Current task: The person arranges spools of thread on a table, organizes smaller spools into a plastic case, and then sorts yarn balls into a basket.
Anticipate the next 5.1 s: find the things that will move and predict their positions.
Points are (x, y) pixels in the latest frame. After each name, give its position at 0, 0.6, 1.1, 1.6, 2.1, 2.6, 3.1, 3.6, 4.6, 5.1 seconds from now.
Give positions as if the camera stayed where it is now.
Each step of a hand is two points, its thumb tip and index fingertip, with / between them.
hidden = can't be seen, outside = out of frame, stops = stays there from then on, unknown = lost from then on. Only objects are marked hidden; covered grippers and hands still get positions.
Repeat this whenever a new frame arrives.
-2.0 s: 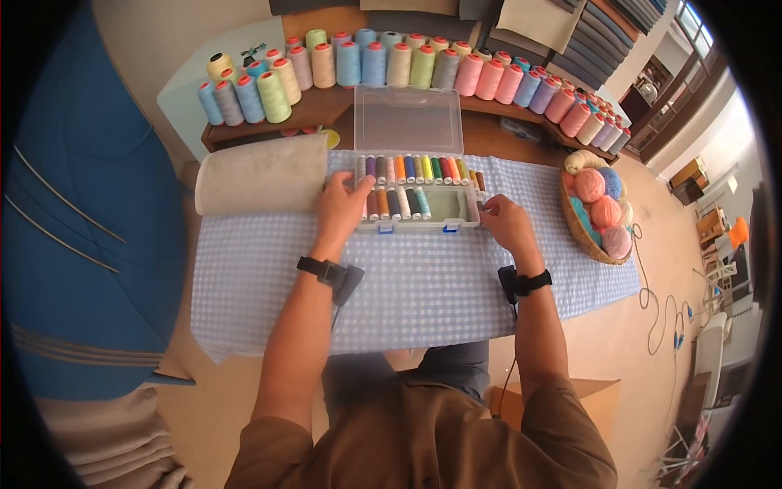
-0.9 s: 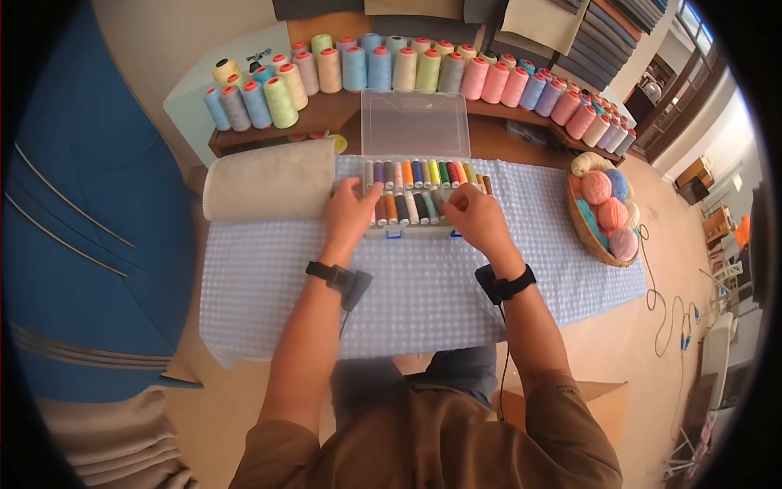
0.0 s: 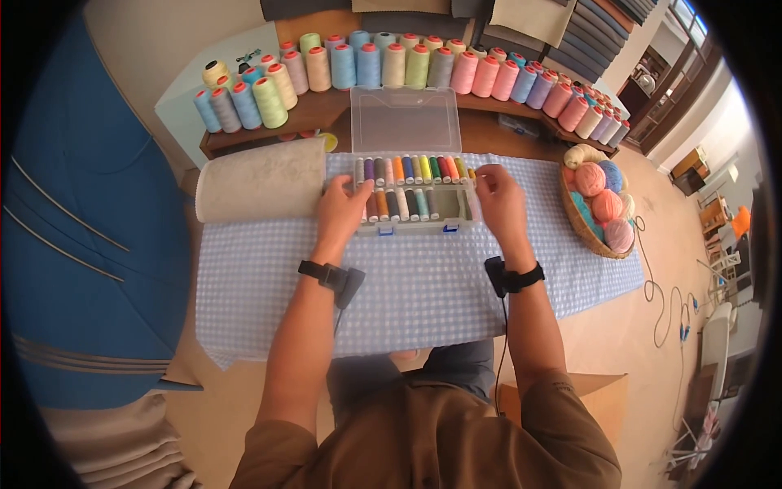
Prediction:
small pink thread spool: hidden (490, 208) (457, 194) (437, 203) stops
small brown thread spool: (480, 179) (480, 179) (480, 179) (480, 179) (484, 180) (455, 198) (445, 204) stops
small mustard thread spool: (472, 176) (472, 176) (472, 176) (472, 176) (472, 176) (472, 176) (472, 176) (479, 179) (454, 204) (454, 204)
left hand: (371, 183)/(352, 182) (369, 182)/(350, 181) (371, 183)/(350, 181) (370, 183)/(349, 182) (372, 183)/(352, 181) (370, 183)/(350, 181) (359, 180)/(351, 178) (347, 183)/(344, 180) (352, 181)/(345, 180) (353, 181)/(346, 180)
right hand: (478, 177)/(480, 173) (490, 203)/(500, 200) (457, 191)/(469, 194) (485, 170)/(489, 170) (486, 188)/(496, 179) (457, 209)/(466, 193) (482, 173)/(487, 176) (476, 184)/(487, 175) (466, 174)/(475, 173) (472, 179)/(481, 174)

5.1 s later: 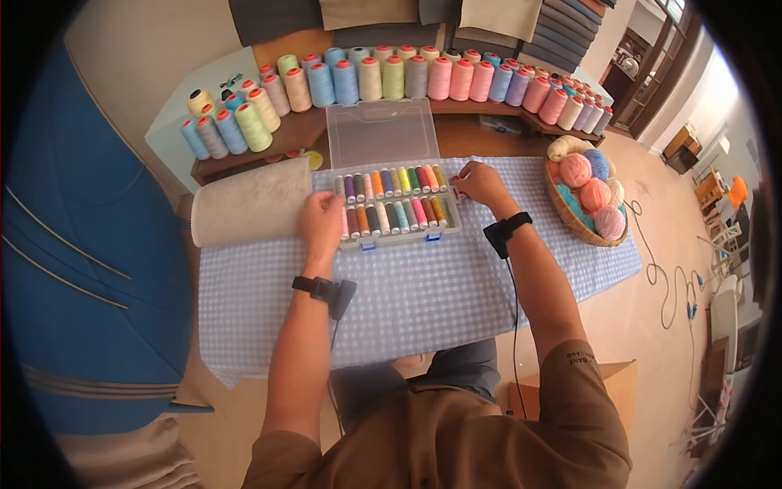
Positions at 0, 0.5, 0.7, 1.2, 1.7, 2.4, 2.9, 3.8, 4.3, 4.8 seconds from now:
clear plastic thread case: (393, 200) (393, 200) (393, 200) (397, 199) (417, 206) (384, 136) (375, 139) stops
small red thread spool: (457, 188) (451, 211) (451, 209) (451, 209) (451, 209) hidden hidden hidden hidden hidden
round wicker basket: (584, 197) (584, 197) (584, 197) (584, 197) (584, 197) (584, 197) (584, 197) (586, 195) (575, 197) (467, 228)
left hand: (339, 197)/(332, 196) (339, 198)/(332, 193) (345, 196)/(332, 188) (340, 137)/(340, 142) (410, 252)/(414, 210) (373, 147)/(378, 136) (415, 214)/(405, 192) (370, 326)/(362, 311) (369, 324)/(361, 309) (366, 304)/(357, 283)
right hand: (456, 183)/(464, 177) (450, 204)/(460, 195) (463, 216)/(467, 204) (482, 264)/(486, 247) (509, 273)/(510, 263) (515, 275)/(515, 270) (520, 275)/(517, 271) (599, 230)/(587, 227) (602, 251)/(590, 243) (535, 267)/(516, 257)

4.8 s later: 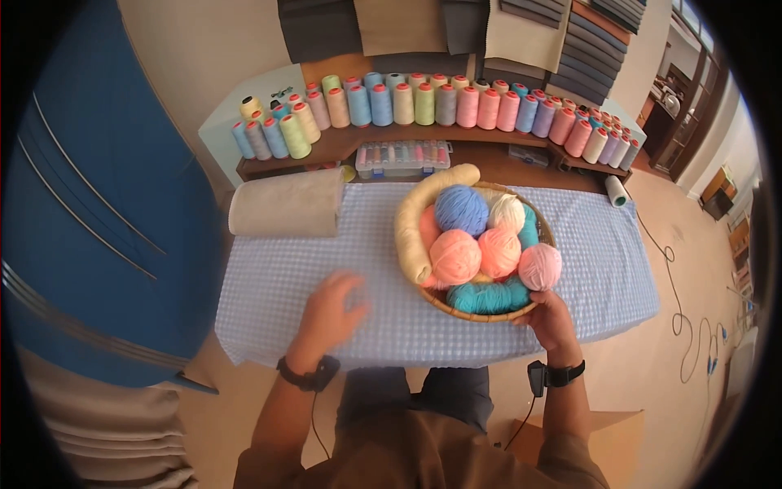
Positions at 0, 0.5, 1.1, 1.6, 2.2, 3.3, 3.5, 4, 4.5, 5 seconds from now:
long cream yarn skein: (413, 205) (407, 207) (351, 186) (360, 188) (367, 184) (371, 185) (357, 206) stops
blue yarn ball: (461, 210) (461, 210) (461, 210) (461, 210) (461, 210) (461, 210) (461, 210) (471, 209) (378, 189) (374, 186)
peach yarn ball: (455, 257) (455, 257) (455, 257) (455, 257) (455, 257) (455, 257) (455, 257) (455, 257) (455, 257) (470, 270)
left hand: (366, 301)/(362, 281) (422, 207)/(411, 183) (351, 184)/(341, 164) (349, 190)/(352, 183) (365, 181)/(364, 170) (364, 182)/(366, 176) (400, 184)/(396, 161) (471, 223)/(461, 180) (384, 198)/(370, 163) (479, 286)/(480, 260)
right hand: (535, 292)/(520, 281) (534, 288)/(517, 281) (535, 290)/(519, 284) (536, 289)/(518, 282) (543, 292)/(526, 282) (545, 298)/(528, 288) (543, 293)/(528, 283) (544, 293)/(529, 283) (543, 292)/(528, 283) (551, 290)/(530, 281)

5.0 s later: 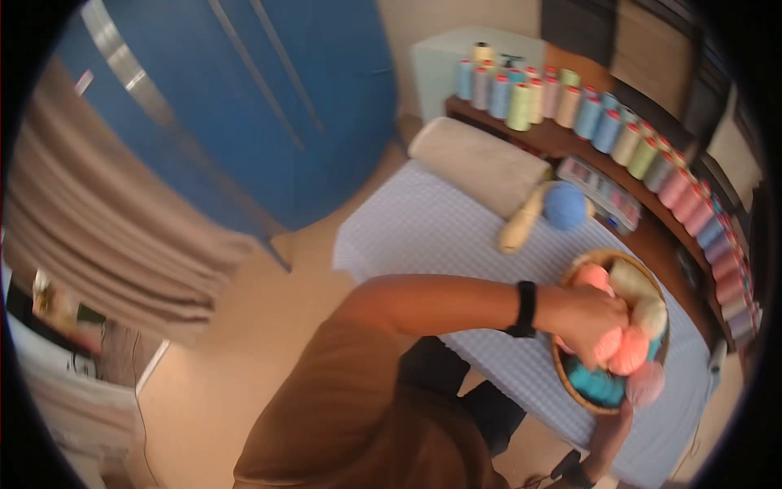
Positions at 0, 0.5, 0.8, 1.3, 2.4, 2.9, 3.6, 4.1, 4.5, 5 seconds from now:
round wicker basket: (610, 330) (609, 327) (606, 328) (607, 331) (606, 331) (627, 355) stops
peach yarn ball: (602, 339) (549, 225) (547, 229) (542, 233) stops
cream white yarn ball: (649, 317) (649, 317) (649, 317) (653, 314) (615, 224) stops
peach and yellow yarn ball: (629, 350) (629, 350) (629, 350) (629, 350) (629, 354) (597, 240) (580, 240) stops
light pink yarn ball: (645, 383) (645, 383) (645, 383) (645, 383) (645, 383) (645, 383) (663, 410) (619, 177) (615, 192) (615, 192)
shiny beige yarn roll: (631, 281) (631, 281) (631, 281) (631, 281) (631, 281) (631, 281) (631, 281) (631, 281) (631, 281) (664, 319)
left hand: (598, 358)/(615, 336) (554, 245)/(564, 212) (559, 242)/(568, 209) (650, 327)/(655, 302) (627, 369)/(647, 347) (602, 256)/(616, 233) (648, 422)/(669, 400) (623, 190)/(618, 156) (662, 275)/(670, 239) (647, 318)/(659, 302)
right hand: (630, 402)/(622, 380) (630, 399)/(626, 378) (627, 399)/(623, 379) (624, 400)/(619, 379) (624, 402)/(619, 383) (643, 423)/(640, 402) (637, 423)/(630, 408) (640, 422)/(636, 404) stops

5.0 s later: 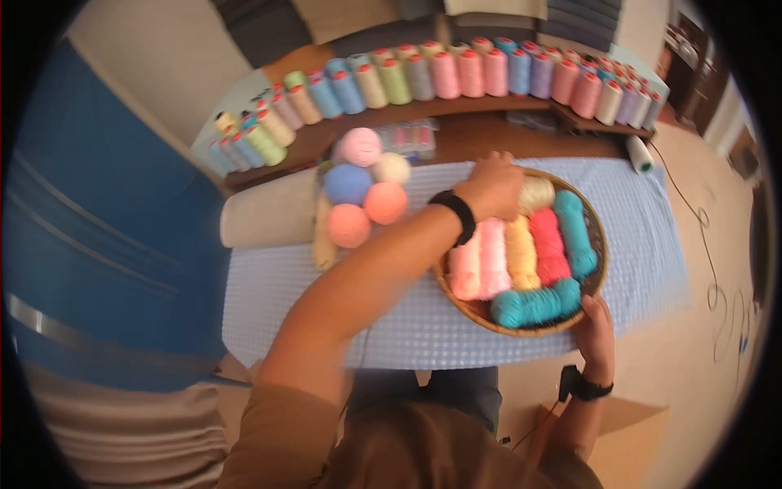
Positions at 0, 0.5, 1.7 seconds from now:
shiny beige yarn roll: (527, 193) (344, 116) hidden
peach yarn skein: (464, 263) (464, 263) (333, 164)
left hand: (507, 208)/(508, 184) (359, 135)/(340, 118) (332, 140)/(327, 108)

